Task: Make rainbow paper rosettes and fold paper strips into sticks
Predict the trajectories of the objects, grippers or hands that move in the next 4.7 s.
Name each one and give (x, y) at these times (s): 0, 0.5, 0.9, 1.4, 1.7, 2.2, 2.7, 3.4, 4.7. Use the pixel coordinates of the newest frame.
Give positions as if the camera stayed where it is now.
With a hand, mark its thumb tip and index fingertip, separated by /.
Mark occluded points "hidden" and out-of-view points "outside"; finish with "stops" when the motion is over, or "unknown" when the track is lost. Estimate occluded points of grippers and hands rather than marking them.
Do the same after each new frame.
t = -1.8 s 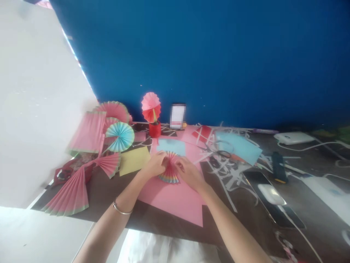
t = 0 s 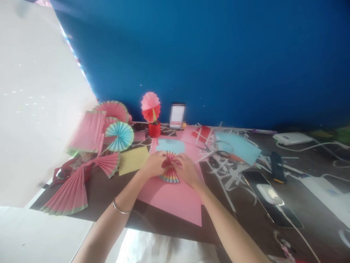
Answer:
left hand: (171, 165)/(165, 166) (167, 162)/(166, 167) (166, 161)/(167, 165) (164, 171)/(168, 165) (166, 174)/(169, 167) (168, 169)/(170, 166) (167, 167)/(170, 167) (163, 173)/(168, 171) (165, 167)/(170, 167)

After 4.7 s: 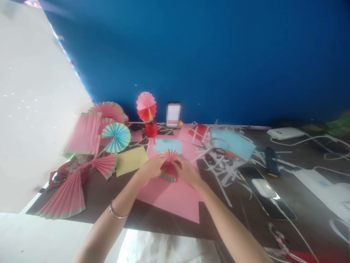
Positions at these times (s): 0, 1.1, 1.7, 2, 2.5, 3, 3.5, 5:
left hand: (163, 166)/(167, 165) (164, 165)/(166, 167) (164, 163)/(170, 163) (163, 163)/(170, 163) (160, 163)/(168, 163) (160, 163)/(166, 166) (159, 163)/(168, 163) (174, 163)/(175, 161)

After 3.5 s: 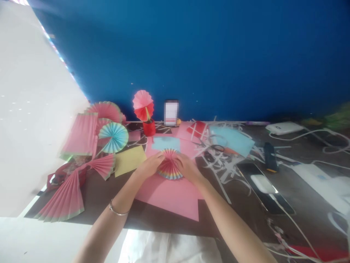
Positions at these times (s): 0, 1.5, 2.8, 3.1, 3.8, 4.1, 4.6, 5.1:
dark-handled scissors: (214, 148) (214, 148) (208, 148) (204, 153) (190, 169) (186, 169) stops
left hand: (157, 162)/(166, 162) (172, 162)/(173, 159) (168, 154)/(168, 151) stops
right hand: (176, 159)/(172, 160) (174, 158)/(175, 162) (213, 152)/(215, 152) unknown

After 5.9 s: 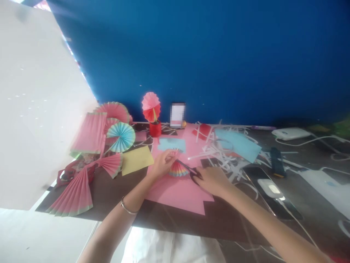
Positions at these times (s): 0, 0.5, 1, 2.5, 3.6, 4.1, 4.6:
dark-handled scissors: (189, 169) (187, 170) (186, 169) (186, 169) (188, 169) (213, 161) (216, 153)
left hand: (177, 157)/(177, 153) (176, 156)/(175, 153) (176, 156)/(176, 153) (176, 157)/(176, 153) (175, 155)/(174, 151) (159, 148)/(161, 145) (149, 147)/(154, 145)
right hand: (195, 174)/(199, 176) (189, 174)/(196, 176) (189, 174)/(196, 175) (191, 174)/(196, 174) (192, 173)/(198, 175) (212, 167)/(218, 168) (227, 158)/(224, 158)

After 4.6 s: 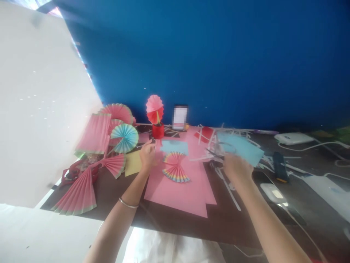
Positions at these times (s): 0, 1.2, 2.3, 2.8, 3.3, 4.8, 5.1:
pink rainbow-edged paper rosette: (175, 167) (177, 162) (178, 163) (179, 156) (177, 161) stops
left hand: (151, 149)/(156, 147) (174, 156)/(167, 146) (173, 156)/(169, 145) (177, 156)/(174, 150) (176, 159)/(170, 150) (176, 163)/(170, 154) (175, 160)/(170, 151)
right hand: (230, 161)/(226, 161) (182, 162)/(179, 161) (182, 163)/(179, 162) (183, 160)/(182, 157) (191, 159)/(188, 156) (190, 162)/(187, 163) (191, 163)/(184, 162)

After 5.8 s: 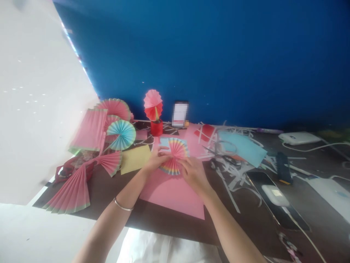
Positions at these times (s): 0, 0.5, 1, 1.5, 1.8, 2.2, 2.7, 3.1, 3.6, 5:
left hand: (173, 156)/(168, 150) (174, 157)/(170, 151) (172, 156)/(168, 151) (177, 160)/(180, 155) (176, 160)/(180, 160) (178, 160)/(180, 159) (178, 161)/(181, 159) (176, 162)/(181, 160) (179, 161)/(181, 160) (176, 159)/(176, 159)
right hand: (183, 165)/(175, 161) (181, 164)/(177, 161) (184, 162)/(180, 161) (183, 163)/(179, 162) (185, 163)/(181, 162) (185, 163)/(182, 160) (186, 165)/(181, 159) (186, 166)/(180, 158) (186, 165)/(181, 157) (187, 163)/(186, 164)

